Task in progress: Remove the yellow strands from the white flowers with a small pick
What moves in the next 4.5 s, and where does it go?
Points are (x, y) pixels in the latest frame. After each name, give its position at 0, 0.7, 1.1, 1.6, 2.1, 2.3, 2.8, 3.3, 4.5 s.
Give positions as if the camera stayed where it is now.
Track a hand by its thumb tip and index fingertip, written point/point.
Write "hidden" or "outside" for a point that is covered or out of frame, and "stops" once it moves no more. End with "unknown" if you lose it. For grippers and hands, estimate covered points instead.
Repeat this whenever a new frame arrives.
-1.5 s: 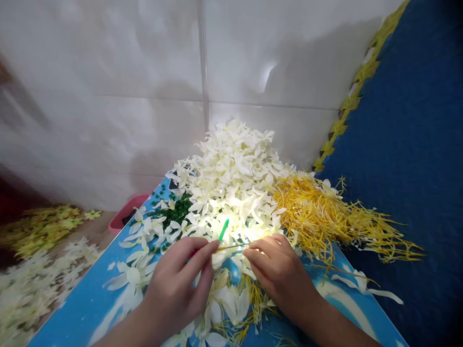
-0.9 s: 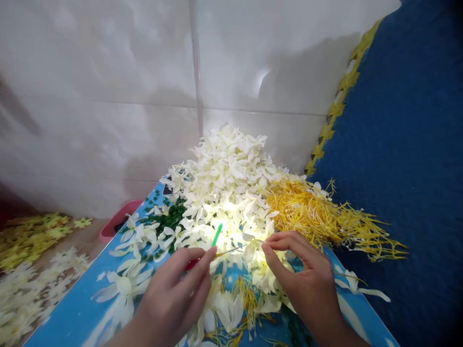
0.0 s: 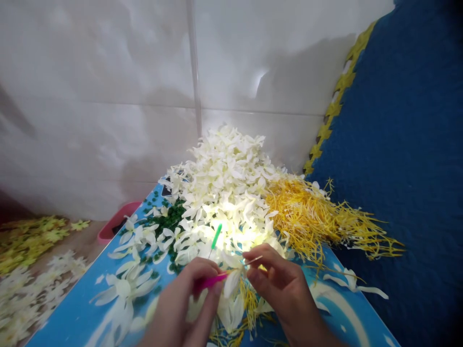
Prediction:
pink-handled pick: (216, 280) (194, 257) (197, 257) (200, 259) (194, 272) (187, 283) (201, 297) (208, 300) (199, 303)
white flower: (233, 281) (203, 263) (205, 262) (210, 264) (212, 265) (207, 277) (216, 299) (220, 302) (212, 301)
left hand: (214, 285)/(219, 285) (199, 259)/(207, 246) (200, 259)/(209, 247) (203, 262)/(211, 249) (201, 271)/(198, 252) (195, 288)/(190, 285) (205, 310)/(190, 329) (204, 310)/(205, 289) (203, 316)/(198, 303)
right hand: (246, 268)/(244, 259) (250, 252)/(237, 242) (240, 262)/(237, 266) (253, 259)/(250, 267) (245, 281)/(231, 283) (237, 307)/(225, 313) (227, 298)/(224, 295) (233, 297)/(232, 295) (228, 302)/(224, 305)

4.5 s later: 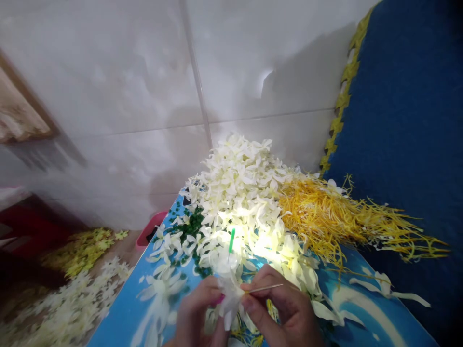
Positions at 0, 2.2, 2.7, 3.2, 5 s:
clear cup with green spoon: (228, 260) (228, 260) (228, 260) (229, 263) (393, 339)

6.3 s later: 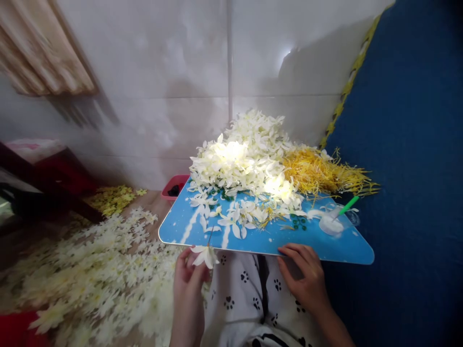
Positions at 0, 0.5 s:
white flower: (205, 256) (217, 253)
left hand: (206, 256)/(196, 248) (219, 252)/(205, 247)

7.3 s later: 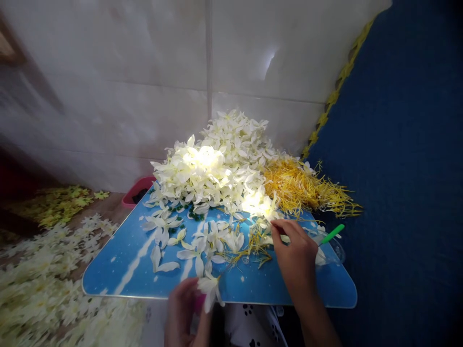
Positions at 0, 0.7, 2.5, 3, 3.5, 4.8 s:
pink-handled pick: hidden (205, 291) hidden (182, 310) (185, 321) (236, 311)
white flower: hidden (216, 280) hidden (195, 294) (200, 303) (216, 325)
white petal piece: (266, 222) (259, 231) hidden (222, 267) (224, 281) (237, 332)
right hand: (274, 225)/(268, 224) (274, 240)/(276, 236) (252, 162)/(251, 160) (232, 285)/(224, 287) (244, 304)/(231, 305) (251, 343)/(239, 303)

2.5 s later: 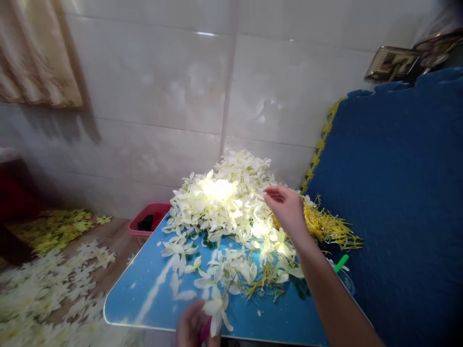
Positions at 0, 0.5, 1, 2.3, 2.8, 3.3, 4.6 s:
pink-handled pick: hidden (213, 333) (217, 343) (263, 335) (258, 317) (254, 302) hidden
white flower: hidden (223, 317) (228, 326) outside (250, 346) (241, 325) hidden
white petal piece: hidden (249, 286) (256, 295) (271, 343) hidden hidden hidden
right hand: (265, 195)/(264, 193) (259, 305)/(255, 303) (274, 317)/(264, 316) outside/(269, 318) outside/(253, 334) (268, 290)/(262, 294) (269, 311)/(262, 291)

